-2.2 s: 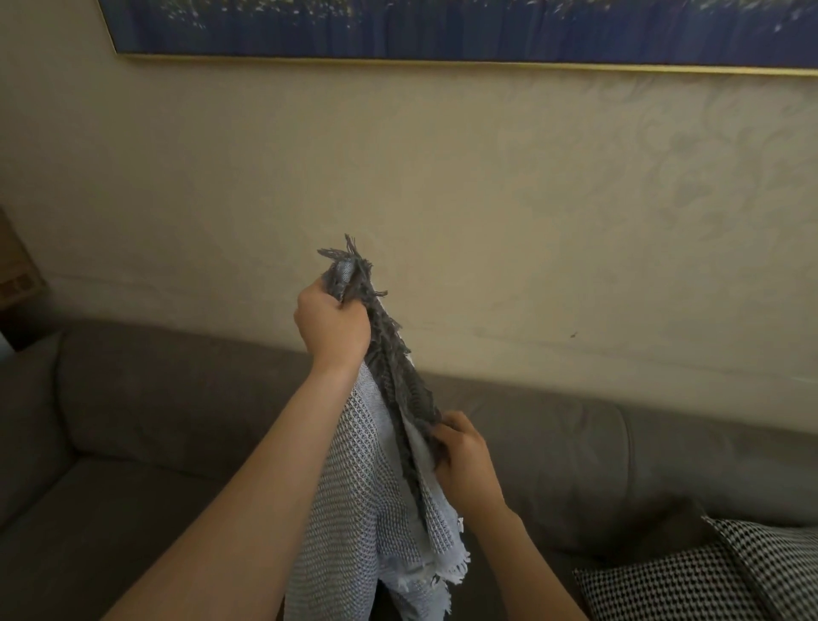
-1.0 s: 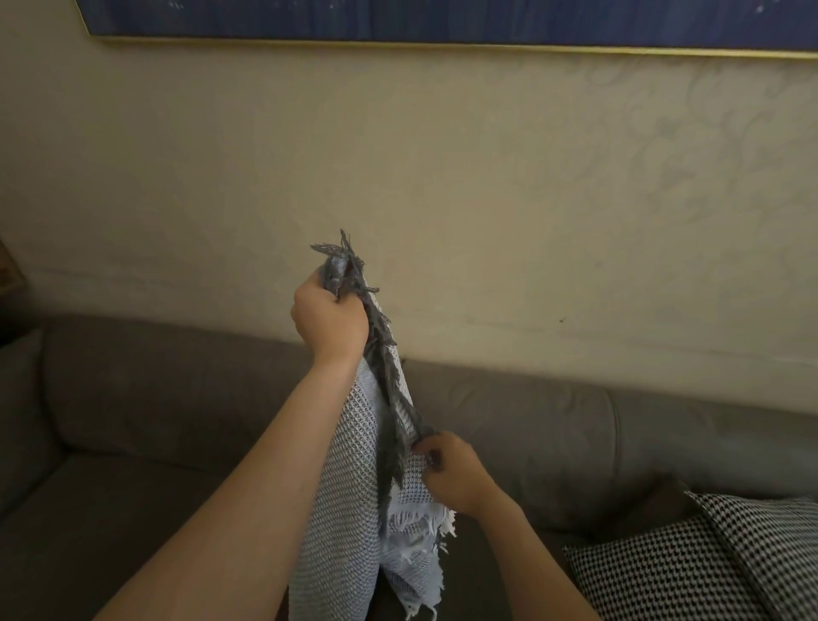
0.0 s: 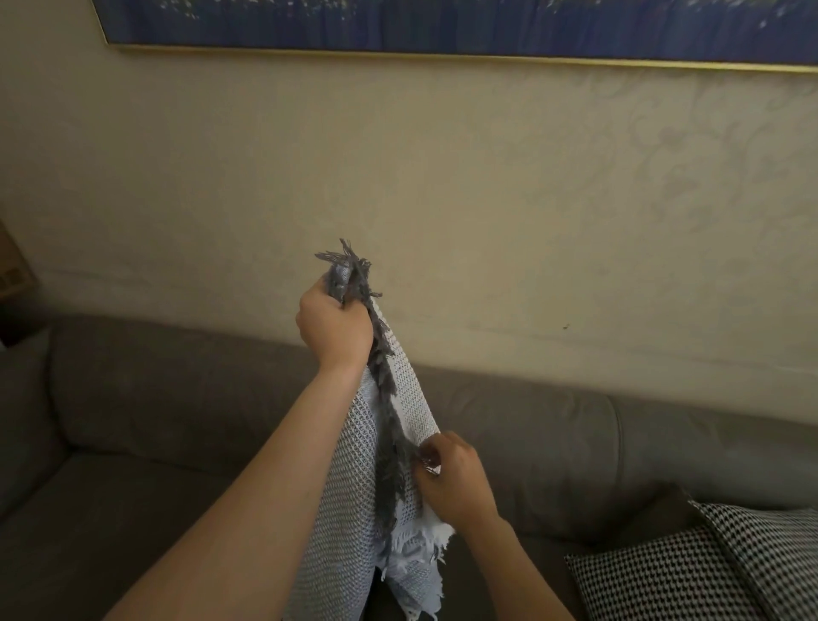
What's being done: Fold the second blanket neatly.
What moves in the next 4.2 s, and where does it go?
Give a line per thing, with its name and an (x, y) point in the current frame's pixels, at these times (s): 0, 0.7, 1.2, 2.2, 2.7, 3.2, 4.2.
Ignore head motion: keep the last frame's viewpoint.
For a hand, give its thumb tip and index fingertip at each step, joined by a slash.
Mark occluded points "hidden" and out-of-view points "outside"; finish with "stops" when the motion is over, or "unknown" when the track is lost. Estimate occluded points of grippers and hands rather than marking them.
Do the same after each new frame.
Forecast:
grey woven fringed blanket: (366, 474) (361, 476) (373, 469) (437, 462) (443, 477) (406, 504) (420, 462)
left hand: (345, 290)/(357, 294) (349, 299)/(361, 306) (353, 304)/(368, 308) (398, 375)/(389, 367) (343, 393)/(358, 389) (384, 328)/(372, 352) (388, 344)/(366, 379)
right hand: (416, 462)/(419, 464) (380, 458)/(412, 441) (430, 435)/(430, 387) (531, 335)/(527, 352) (571, 339)/(539, 355) (420, 502)/(437, 441) (520, 350)/(520, 380)

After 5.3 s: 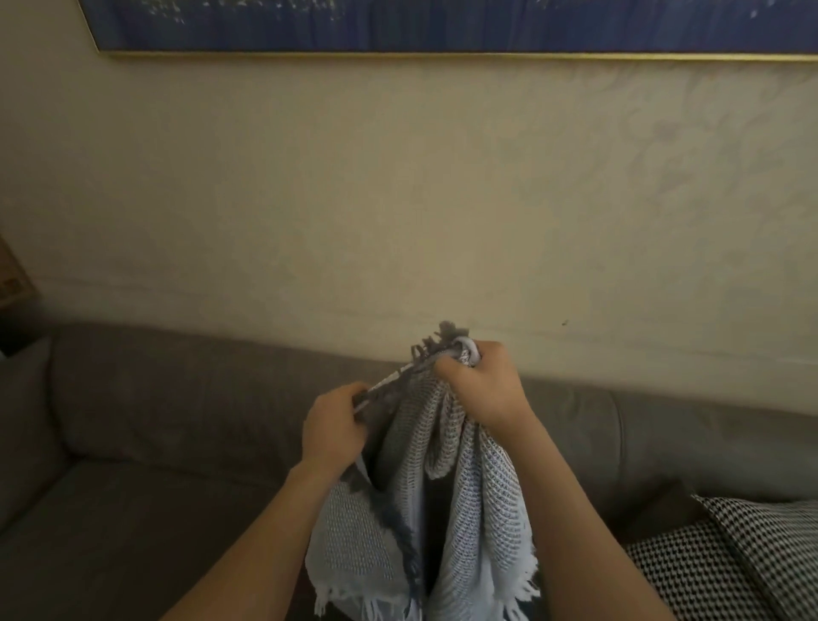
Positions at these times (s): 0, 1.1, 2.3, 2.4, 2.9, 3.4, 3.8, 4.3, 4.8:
grey woven fringed blanket: (419, 493) (396, 511) (399, 532) (400, 533) (400, 521) (405, 501) (407, 472) (400, 518) (425, 534)
left hand: (362, 413)/(379, 404) (389, 395)/(394, 405) (384, 411)/(382, 423) (386, 414)/(389, 421) (330, 418)/(339, 428) (394, 413)/(345, 400) (318, 350)/(324, 336) (385, 441)/(366, 446) (317, 417)/(321, 422)
right hand: (442, 365)/(467, 377) (411, 398)/(431, 407) (381, 446)/(383, 421) (398, 428)/(422, 433) (423, 402)/(455, 413) (424, 380)/(453, 376) (438, 349)/(453, 353) (449, 410)/(462, 417) (476, 417)/(471, 434)

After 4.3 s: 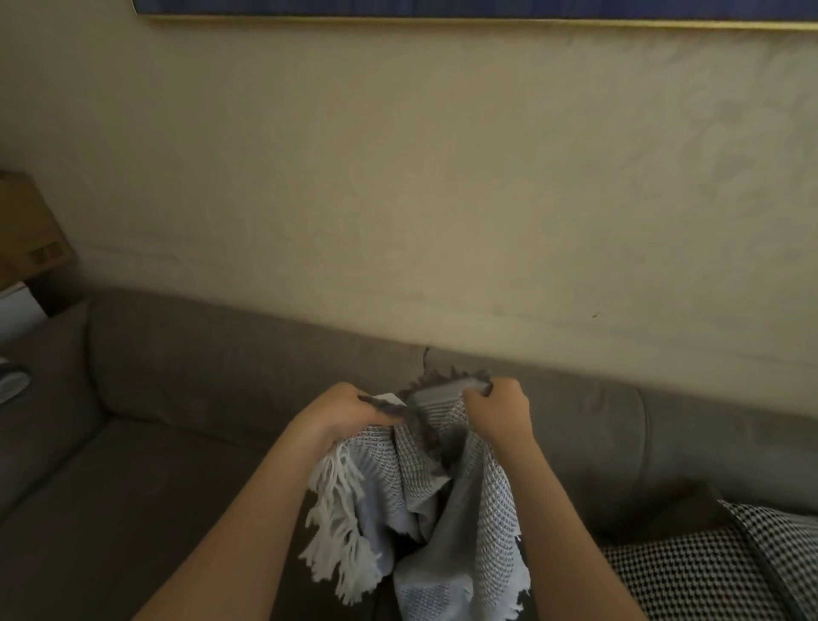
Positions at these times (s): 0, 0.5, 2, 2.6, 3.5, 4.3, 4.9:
grey woven fringed blanket: (422, 499) (445, 516) (445, 527) (445, 527) (434, 553) (434, 505) (436, 512)
left hand: (411, 422)/(390, 426) (342, 394)/(345, 399) (382, 386)/(393, 375) (391, 393)/(379, 385) (436, 446)/(448, 437) (425, 390)/(426, 404) (438, 386)/(435, 407)
right hand: (476, 396)/(490, 404) (503, 405)/(496, 421) (444, 458)/(485, 470) (459, 446)/(469, 463) (434, 465)/(433, 468) (469, 412)/(499, 442) (456, 383)/(480, 376)

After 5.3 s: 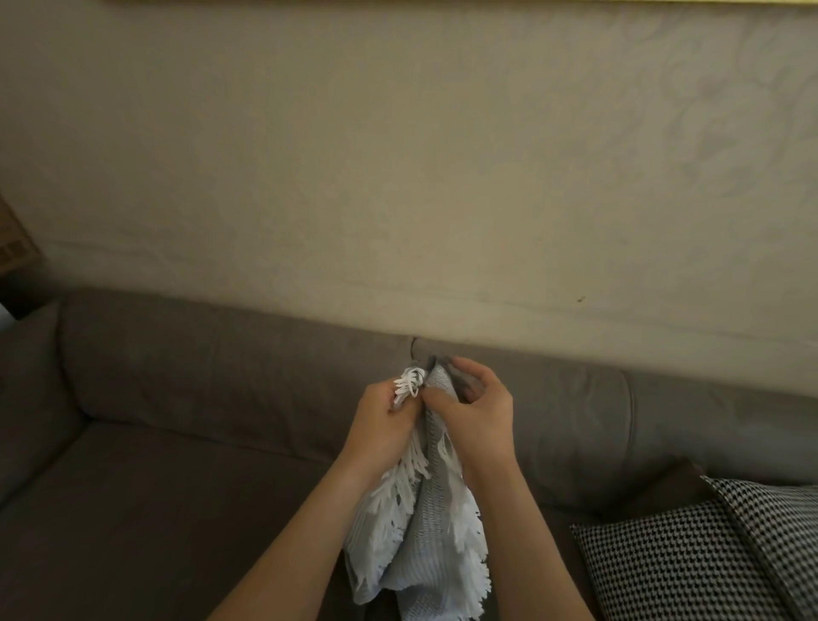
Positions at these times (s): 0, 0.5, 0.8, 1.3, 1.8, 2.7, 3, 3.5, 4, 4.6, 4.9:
grey woven fringed blanket: (422, 512) (416, 512) (415, 512) (421, 521) (424, 533) (422, 516) (435, 492) (432, 462) (428, 417) (430, 435) (423, 445)
left hand: (422, 386)/(432, 399) (411, 385)/(431, 397) (407, 381)/(421, 397) (425, 392)/(433, 412) (431, 433)/(441, 419) (423, 416)/(442, 387) (443, 414)/(439, 409) (423, 363)/(412, 349) (394, 283)/(384, 316) (355, 399)/(366, 398) (345, 339)/(343, 359)
right hand: (429, 394)/(451, 363) (420, 387)/(430, 371) (425, 390)/(440, 381) (441, 383)/(452, 368) (417, 391)/(447, 369) (447, 383)/(450, 362) (460, 356)/(475, 338) (527, 344)/(528, 310) (520, 302)/(514, 252) (531, 300)/(532, 261) (512, 284)/(517, 275)

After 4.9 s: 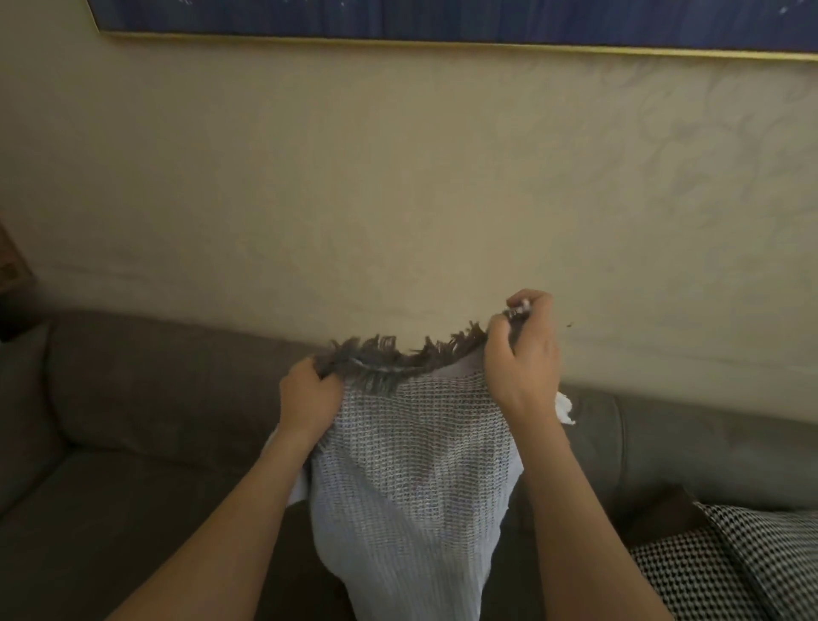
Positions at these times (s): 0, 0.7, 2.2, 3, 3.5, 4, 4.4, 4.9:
grey woven fringed blanket: (415, 474) (383, 453) (405, 476) (417, 475) (400, 464) (399, 469) (407, 491) (422, 525)
left hand: (339, 367)/(336, 387) (317, 365)/(329, 325) (323, 356)/(317, 340) (304, 324)/(325, 325) (285, 305)/(303, 293) (320, 347)/(291, 356) (322, 401)/(336, 385) (430, 424)/(430, 408)
right hand: (501, 315)/(505, 307) (489, 354)/(493, 357) (497, 383)/(505, 382) (453, 438)/(479, 432) (501, 393)/(508, 401) (449, 378)/(469, 397) (461, 393)/(448, 392) (416, 405)/(419, 399)

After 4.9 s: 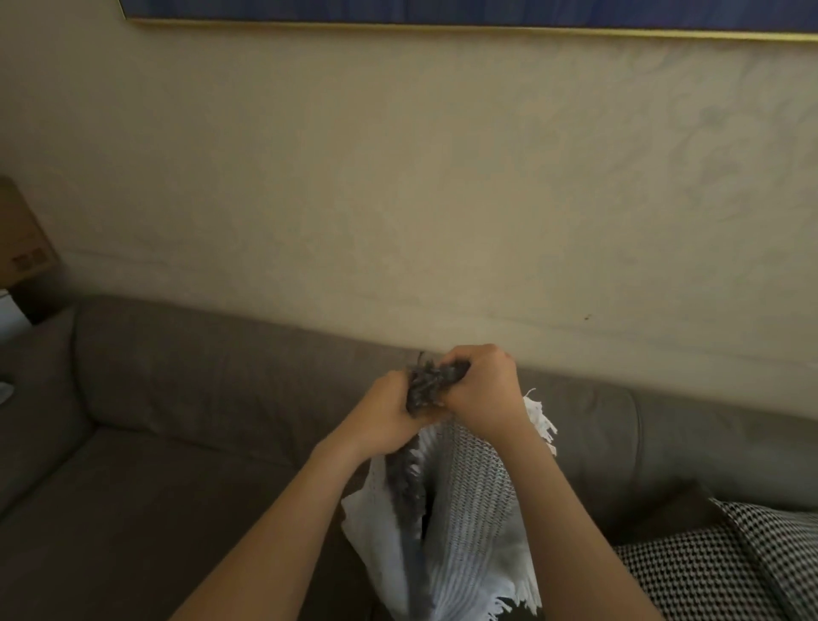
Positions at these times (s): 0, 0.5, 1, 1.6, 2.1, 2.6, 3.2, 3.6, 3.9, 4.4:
grey woven fringed blanket: (441, 506) (412, 485) (418, 474) (423, 467) (403, 414) (418, 445) (430, 473) (410, 488) (397, 480) (393, 463)
left hand: (450, 409)/(450, 392) (421, 366)/(423, 363) (417, 382)/(407, 354) (453, 340)/(450, 345) (367, 230)/(371, 250) (318, 301)/(312, 313) (373, 398)/(383, 335) (441, 417)/(436, 397) (422, 381)/(409, 375) (386, 313)/(384, 308)
right hand: (436, 390)/(439, 383) (446, 410)/(497, 418) (440, 367)/(445, 360) (428, 401)/(433, 370) (434, 424)/(443, 433) (449, 357)/(457, 375) (426, 387)/(430, 379) (397, 386)/(427, 358) (417, 409)/(422, 391) (444, 478)/(454, 462)

